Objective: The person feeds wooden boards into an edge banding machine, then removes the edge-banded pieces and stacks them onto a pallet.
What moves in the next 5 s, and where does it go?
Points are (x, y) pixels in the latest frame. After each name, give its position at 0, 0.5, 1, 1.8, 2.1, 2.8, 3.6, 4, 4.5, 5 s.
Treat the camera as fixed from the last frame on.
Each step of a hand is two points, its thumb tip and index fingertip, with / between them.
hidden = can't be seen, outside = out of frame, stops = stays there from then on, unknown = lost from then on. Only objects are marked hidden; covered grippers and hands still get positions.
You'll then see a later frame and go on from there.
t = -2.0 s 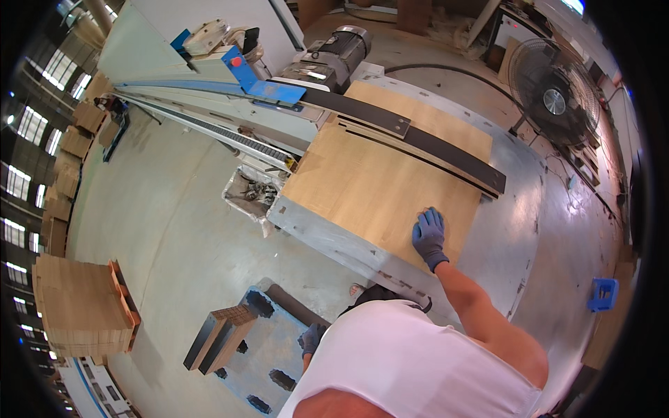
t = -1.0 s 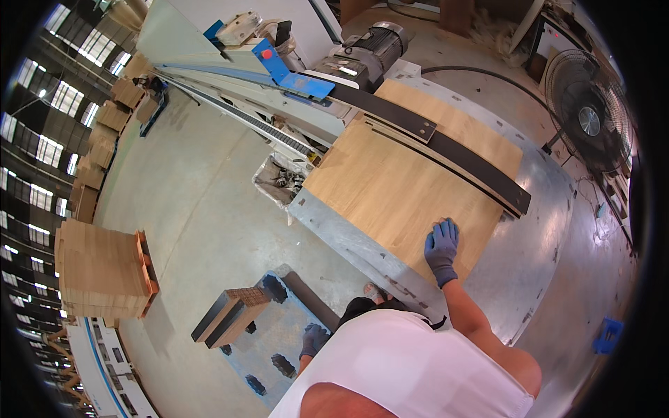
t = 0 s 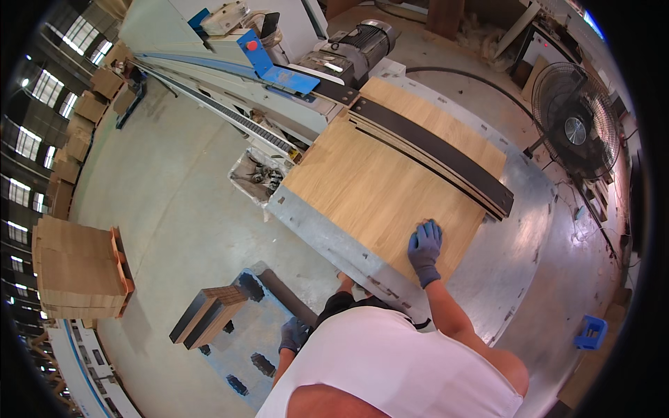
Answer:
bundle of long black boards: (437, 149) (437, 149) (429, 148) (420, 142) (412, 147) (373, 254) (375, 217) (390, 215) (394, 215) (399, 220)
left hand: (301, 320)/(306, 321) (307, 326)/(302, 326) (312, 324)/(309, 325) (299, 306)/(302, 307) (308, 315)/(309, 317) (279, 243)/(298, 244) (306, 176)/(317, 183) (318, 165)/(331, 166) (324, 166)/(338, 165) (324, 171)/(340, 169)
right hand: (417, 234)/(419, 227) (388, 156)/(395, 143) (423, 148)/(426, 127) (422, 139)/(423, 140) (417, 145)/(418, 148) (378, 259)/(375, 235) (401, 230)/(390, 201) (390, 242)/(395, 208) (402, 254)/(412, 213) (412, 262)/(423, 219)

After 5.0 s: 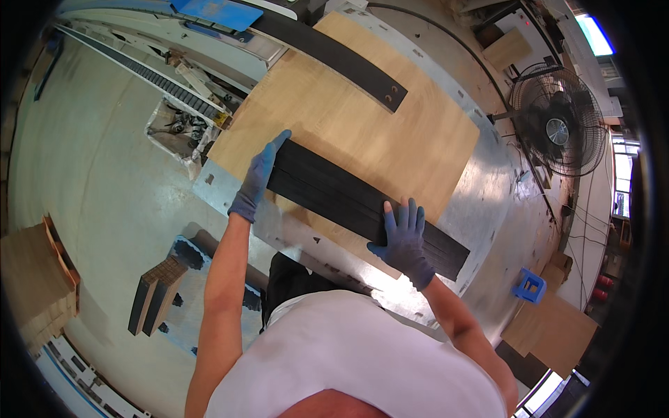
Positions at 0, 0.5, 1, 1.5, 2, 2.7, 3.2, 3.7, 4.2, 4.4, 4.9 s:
bundle of long black boards: (366, 207) (368, 210) (369, 209) (369, 212) (363, 200) (254, 240) (174, 304) (167, 334) (165, 330) (165, 326) (165, 320)
left hand: (270, 143)/(288, 134) (266, 144)/(285, 135) (262, 141)/(285, 134) (264, 148)/(284, 140) (224, 171)/(241, 156) (259, 254)/(265, 229) (182, 323)/(179, 298) (173, 341)/(173, 328) (165, 341)/(167, 330) (163, 334)/(166, 324) (161, 327)/(167, 319)
right hand: (374, 244)/(391, 202) (375, 243)/(388, 202) (375, 237)/(386, 200) (374, 238)/(386, 200) (375, 235)/(385, 199) (285, 267)/(274, 220) (186, 314)/(169, 284) (169, 340)/(160, 321) (167, 320)/(165, 303) (171, 315)/(169, 300) (171, 306)/(167, 296)

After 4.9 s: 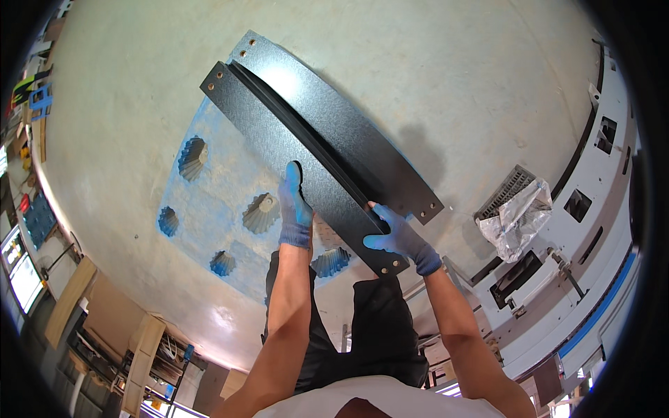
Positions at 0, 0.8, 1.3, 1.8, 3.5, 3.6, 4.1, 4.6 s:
bundle of long black boards: (305, 169) (306, 154) (307, 144) (314, 146) (308, 141) (309, 139) (308, 141) (334, 153)
long black board with drilled holes: hidden hidden hidden hidden hidden hidden (300, 139) (284, 150)
left hand: (288, 165)/(300, 161) (298, 161)/(307, 155) (305, 158)/(314, 156) (316, 162)/(312, 156) (309, 150)/(295, 146) (308, 148)/(297, 145) (310, 147)/(300, 147) (298, 166)/(304, 160)
right hand: (369, 241)/(372, 201) (397, 176)/(410, 144) (340, 121)/(349, 103) (343, 122)/(354, 99) (349, 141)/(346, 106) (344, 145)/(340, 110) (342, 149)/(338, 117) (319, 179)/(314, 154)

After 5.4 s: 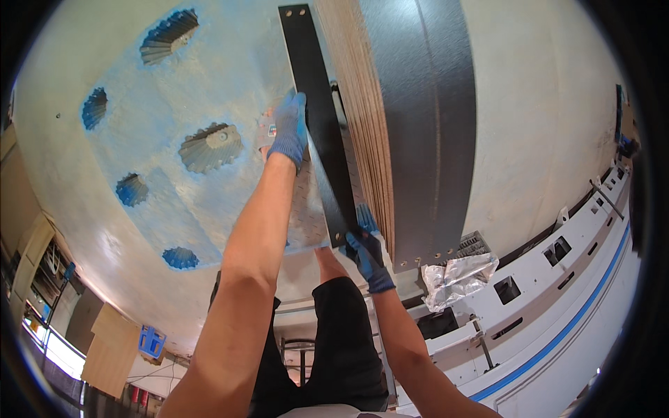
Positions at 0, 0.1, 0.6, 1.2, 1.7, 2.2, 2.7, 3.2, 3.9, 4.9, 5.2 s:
long black board with drilled holes: (323, 127) (329, 126) (323, 107) (328, 108) (328, 114) stops
left hand: (304, 97)/(302, 89) (311, 94)/(305, 84) (315, 98)/(297, 90) (324, 102)/(312, 101) (309, 102)/(304, 98) (273, 173)/(270, 161) (194, 265)/(200, 253) (213, 282)/(215, 272) (220, 298)/(223, 288) (246, 336)/(248, 327) (243, 319)/(244, 315)
right hand: (349, 234)/(346, 227) (349, 223)/(347, 218) (356, 203)/(353, 202) (360, 200)/(355, 201) (359, 212)/(356, 213) (377, 268)/(378, 259) (397, 310)/(395, 313) (333, 351)/(330, 349) (328, 398)/(333, 394) (295, 395)/(300, 396) (296, 392)/(304, 394)

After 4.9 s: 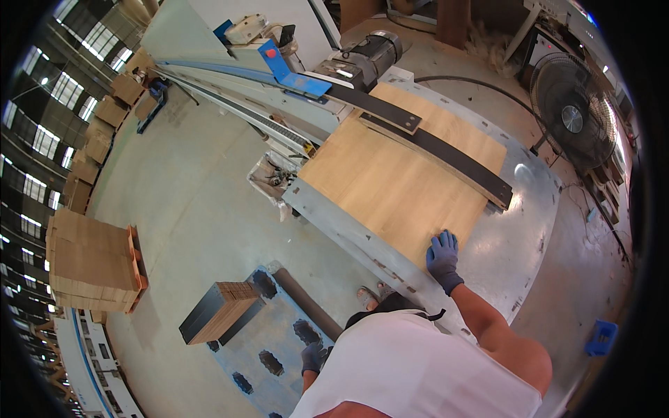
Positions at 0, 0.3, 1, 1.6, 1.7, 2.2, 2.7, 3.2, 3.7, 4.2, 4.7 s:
left hand: (318, 343)/(319, 341) (329, 341)/(329, 341) (332, 327)/(328, 329) (335, 328)/(333, 329) (333, 326)/(330, 325) (334, 327)/(331, 329) (332, 324)/(326, 324) (334, 326)/(330, 327) (334, 321)/(330, 324) (324, 313)/(325, 315) (335, 320)/(329, 319)
right hand: (431, 249)/(434, 238) (422, 254)/(432, 233) (420, 265)/(436, 227) (419, 264)/(436, 227) (420, 265)/(437, 228) (420, 264)/(437, 227) (423, 263)/(438, 227) (419, 263)/(433, 227) (423, 265)/(437, 231) (413, 262)/(428, 227) (417, 265)/(433, 230)

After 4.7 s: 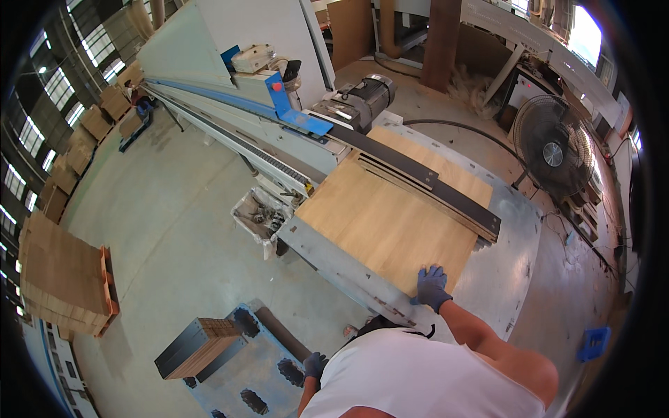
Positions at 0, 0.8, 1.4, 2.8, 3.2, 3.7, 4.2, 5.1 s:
left hand: (328, 358)/(321, 357) (355, 359)/(357, 358) (358, 353)/(359, 352) (310, 360)/(311, 359) (320, 365)/(320, 363) (319, 364)/(317, 362) (322, 362)/(320, 361) (310, 342)/(308, 342)
right hand: (412, 300)/(426, 266) (409, 301)/(424, 269) (407, 300)/(420, 270) (407, 300)/(421, 269) (411, 297)/(421, 270) (407, 298)/(420, 268) (408, 301)/(421, 270) (393, 173)/(400, 153)

